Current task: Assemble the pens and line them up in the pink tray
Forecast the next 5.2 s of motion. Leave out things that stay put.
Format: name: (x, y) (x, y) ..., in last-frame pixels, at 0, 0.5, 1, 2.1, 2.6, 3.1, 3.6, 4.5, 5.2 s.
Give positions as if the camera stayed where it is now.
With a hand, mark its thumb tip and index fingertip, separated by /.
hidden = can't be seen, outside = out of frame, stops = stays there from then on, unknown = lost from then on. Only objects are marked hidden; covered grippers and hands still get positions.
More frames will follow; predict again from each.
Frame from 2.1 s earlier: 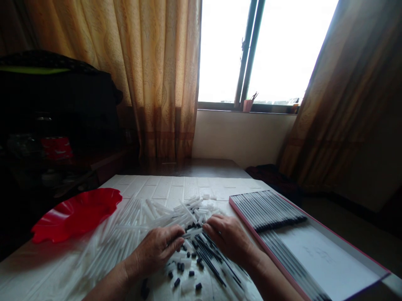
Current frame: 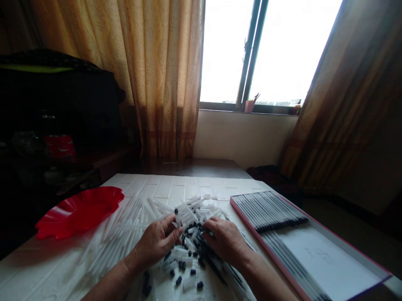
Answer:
translucent white pen with black end: (179, 224) (171, 227) (167, 223) (171, 224) (171, 227) (170, 227) (170, 228) (169, 227) (189, 230)
left hand: (185, 228)/(182, 232) (179, 219)/(179, 228) (173, 213)/(178, 226) (174, 212)/(183, 221) (176, 213)/(184, 215) (177, 216)/(186, 214) (180, 217)/(187, 215) (178, 217)/(186, 213) (180, 235)/(179, 240)
right hand: (205, 234)/(203, 235) (210, 237)/(203, 238) (208, 223)/(211, 224) (193, 233)/(191, 229) (194, 223)/(193, 237) (192, 225)/(191, 238) (191, 227)/(193, 239) (190, 228)/(188, 241) (198, 233)/(200, 239)

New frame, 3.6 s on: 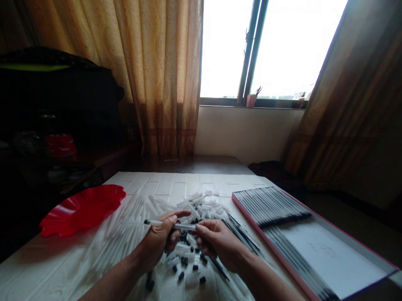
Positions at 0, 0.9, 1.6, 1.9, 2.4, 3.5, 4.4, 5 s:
translucent white pen with black end: (171, 225) (170, 224) (191, 227) (193, 227) (206, 227) (203, 220) (207, 257) (208, 229)
left hand: (181, 215)/(189, 212) (179, 214)/(188, 210) (182, 232)/(181, 237) (184, 234)/(178, 244) (197, 240)/(193, 258) (194, 232)/(189, 247) (198, 258)/(185, 272) (200, 237)/(193, 253)
right hand: (192, 224)/(194, 236) (191, 225)/(189, 238) (199, 230)/(201, 236) (205, 218)/(212, 233) (216, 199)/(208, 214) (214, 197)/(204, 209) (218, 261)/(223, 277) (204, 242)/(199, 238)

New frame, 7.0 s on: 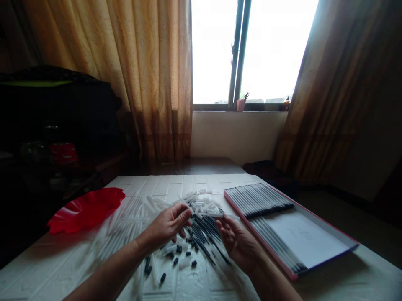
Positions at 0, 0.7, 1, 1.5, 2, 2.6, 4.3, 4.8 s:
translucent white pen with black end: (214, 216) (221, 223) (220, 223) (219, 224) (218, 224) (218, 228) hidden (285, 225)
left hand: (190, 211)/(190, 219) (174, 258)/(180, 260) (190, 233)/(189, 237) (198, 230)/(192, 231) (198, 231)/(190, 232) (195, 234)/(191, 234) (200, 245)/(197, 243) unknown
right hand: (217, 214)/(223, 217) (219, 217)/(222, 222) (218, 221)/(222, 224) (220, 223)/(220, 224) (218, 225)/(216, 224) (215, 224)/(215, 234) unknown

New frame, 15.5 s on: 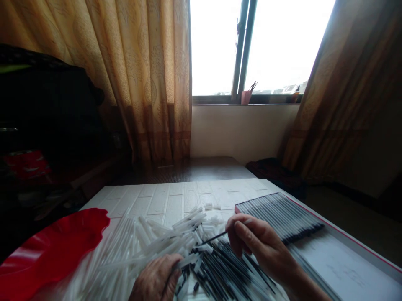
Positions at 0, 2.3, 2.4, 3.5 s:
right hand: (232, 226)/(226, 238) (199, 256)/(196, 258) (200, 256)/(197, 258) (200, 259)/(195, 263)

